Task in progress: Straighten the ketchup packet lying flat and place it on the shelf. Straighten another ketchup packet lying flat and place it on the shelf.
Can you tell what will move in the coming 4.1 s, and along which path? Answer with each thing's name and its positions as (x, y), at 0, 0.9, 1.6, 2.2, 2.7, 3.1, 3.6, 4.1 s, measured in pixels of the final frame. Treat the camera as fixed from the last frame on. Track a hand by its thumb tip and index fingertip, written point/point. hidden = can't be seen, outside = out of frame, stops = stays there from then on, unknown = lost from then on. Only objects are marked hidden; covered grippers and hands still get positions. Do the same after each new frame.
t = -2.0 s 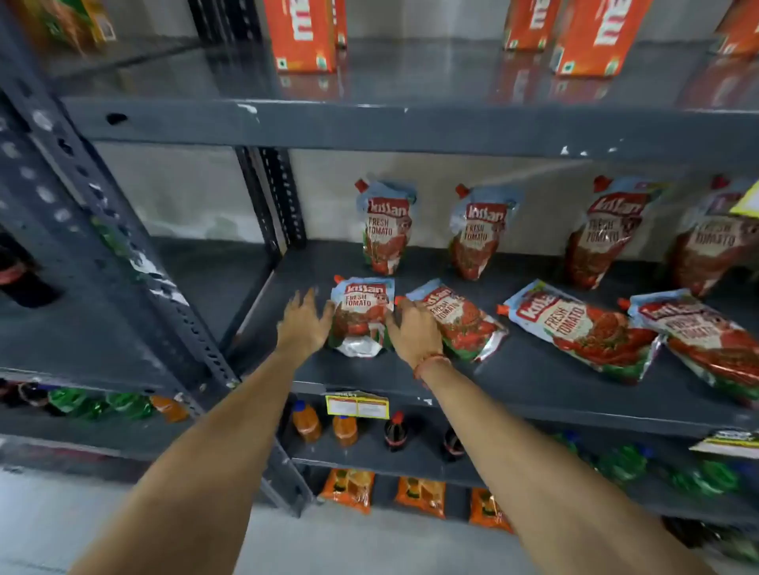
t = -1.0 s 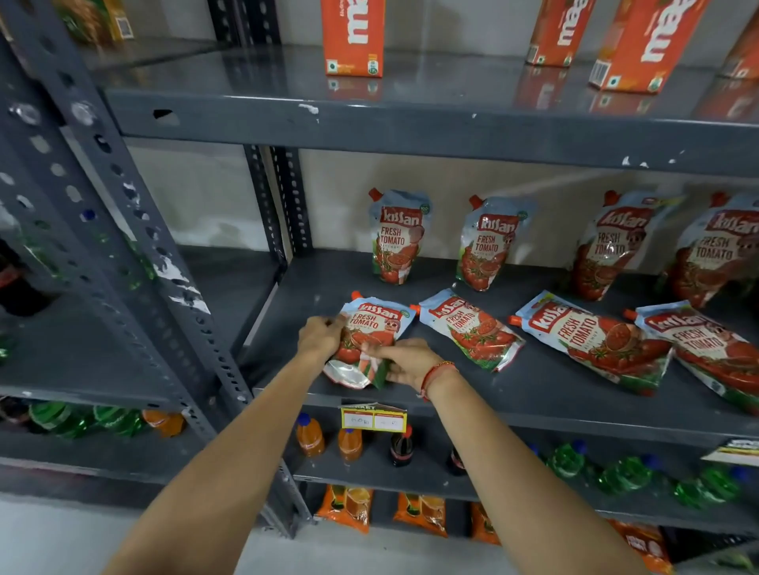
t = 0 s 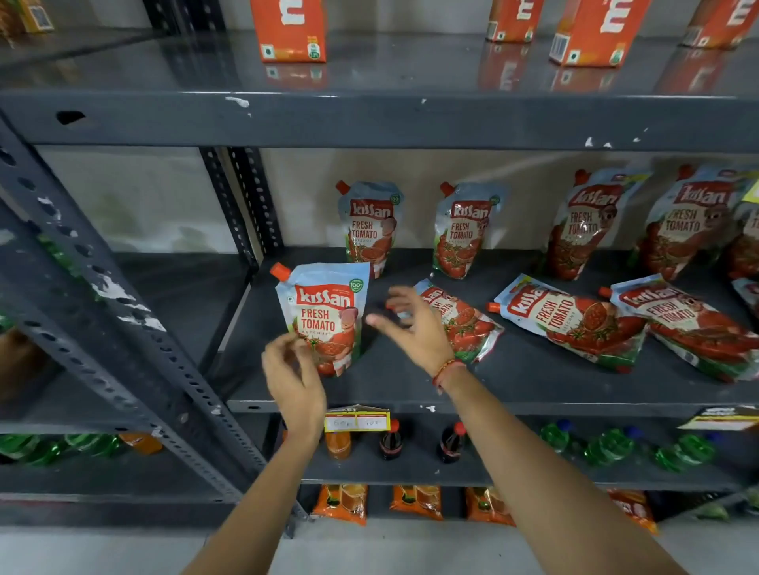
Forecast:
small Kissan ketchup pouch: (457, 322) (433, 336) (438, 316) (418, 324) stops
large Kissan ketchup pouch: (572, 320) (572, 320) (572, 320) (559, 320) (547, 325) (560, 314) (586, 293) (575, 296)
left hand: (299, 341)/(298, 335) (414, 323)/(424, 325) (408, 318)/(411, 325) (551, 338)/(536, 332) (530, 309)/(502, 326) (540, 287)/(543, 295) (573, 248)/(585, 263) (673, 300)/(649, 267)
right hand: (368, 316)/(386, 295) (438, 329)/(446, 329) (446, 342)/(460, 322) (602, 301)/(602, 292) (575, 303)/(574, 305) (593, 284)/(593, 294) (645, 251)/(641, 252) (701, 253)/(689, 264)

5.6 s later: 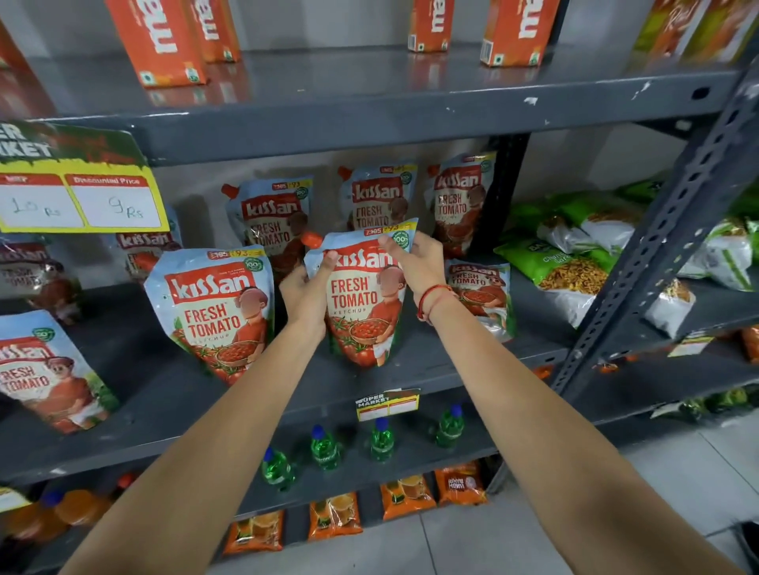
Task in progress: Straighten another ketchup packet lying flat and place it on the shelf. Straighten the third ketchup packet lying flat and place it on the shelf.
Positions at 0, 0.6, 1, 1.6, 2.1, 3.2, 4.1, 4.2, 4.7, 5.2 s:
large Kissan ketchup pouch: (362, 296) (363, 289) (363, 289) (363, 289) (363, 289) (363, 289) (363, 289) (363, 289) (370, 294) (427, 298)
large Kissan ketchup pouch: (480, 299) (480, 299) (474, 298) (475, 323) (505, 270) (523, 271) (540, 272) stops
left hand: (335, 254)/(333, 265) (345, 303)/(312, 287) (470, 294)/(468, 280) (452, 281)/(450, 299) (476, 238)/(490, 240) (506, 335)/(488, 311) (426, 364)/(429, 352) (384, 357)/(388, 351) (381, 356)/(358, 325) (424, 358)/(401, 328)
right hand: (382, 239)/(385, 240) (461, 250)/(477, 245) (473, 303)/(507, 298) (496, 287)/(504, 310) (538, 240)/(541, 248) (521, 293)/(527, 291) (482, 335)/(489, 332) (432, 330)/(448, 321) (375, 335)/(385, 315) (434, 339)/(441, 322)

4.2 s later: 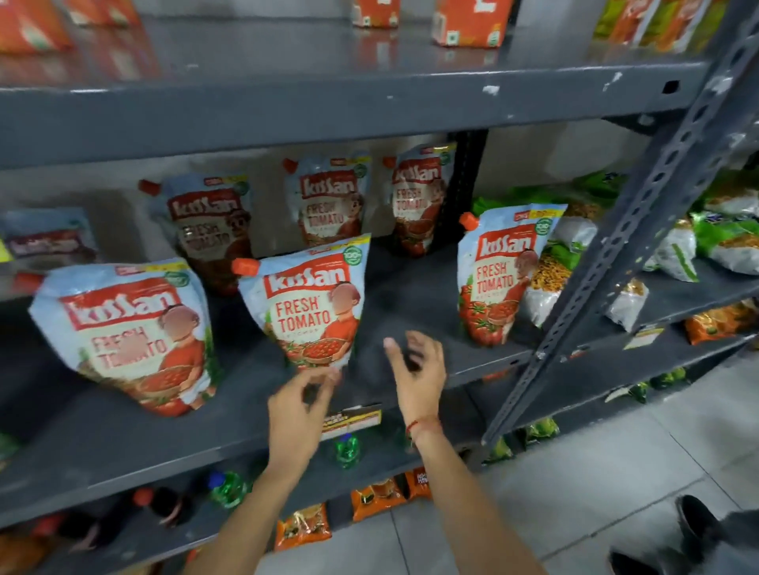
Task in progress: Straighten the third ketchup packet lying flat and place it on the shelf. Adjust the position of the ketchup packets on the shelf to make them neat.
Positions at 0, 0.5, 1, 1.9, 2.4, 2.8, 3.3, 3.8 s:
large Kissan ketchup pouch: (130, 337) (130, 337) (130, 337) (130, 337) (153, 340) (238, 341) (247, 341) (247, 340)
large Kissan ketchup pouch: (308, 306) (314, 310) (379, 308) (407, 307) stops
left hand: (332, 379)/(336, 372) (330, 375)/(304, 341) (377, 374)/(352, 341) (181, 406)/(185, 402) (169, 414)/(154, 367) (242, 416)/(222, 372) (246, 416)/(229, 372) (229, 424)/(209, 375)
right hand: (385, 344)/(402, 333) (322, 354)/(334, 329) (388, 352)/(395, 332) (259, 360)/(275, 355) (154, 393)/(189, 357) (234, 394)/(261, 360) (248, 393)/(272, 362) (238, 401)/(287, 371)

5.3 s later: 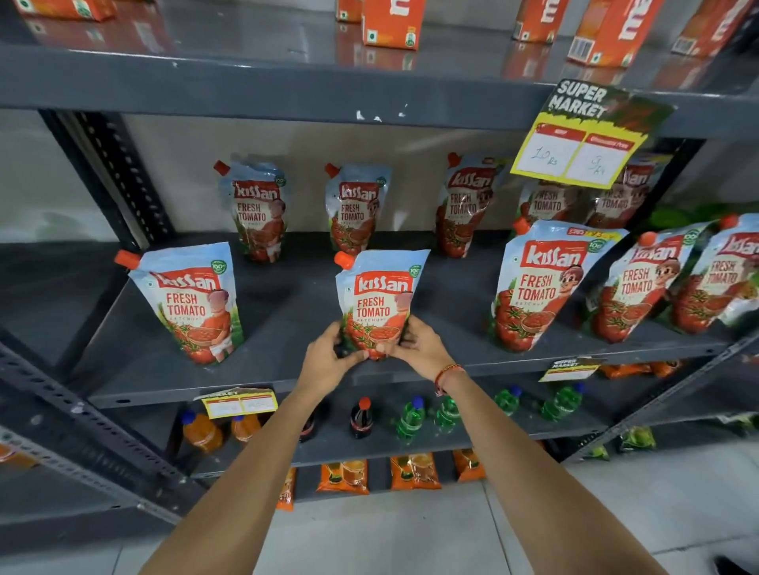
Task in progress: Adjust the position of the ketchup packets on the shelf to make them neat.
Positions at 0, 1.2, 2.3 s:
small Kissan ketchup pouch: (192, 303) (211, 302) (257, 310)
left hand: (369, 352)/(353, 323) (201, 352)/(179, 323) (238, 356)/(221, 332)
right hand: (376, 346)/(386, 320) (208, 347)/(226, 313) (256, 352)/(268, 334)

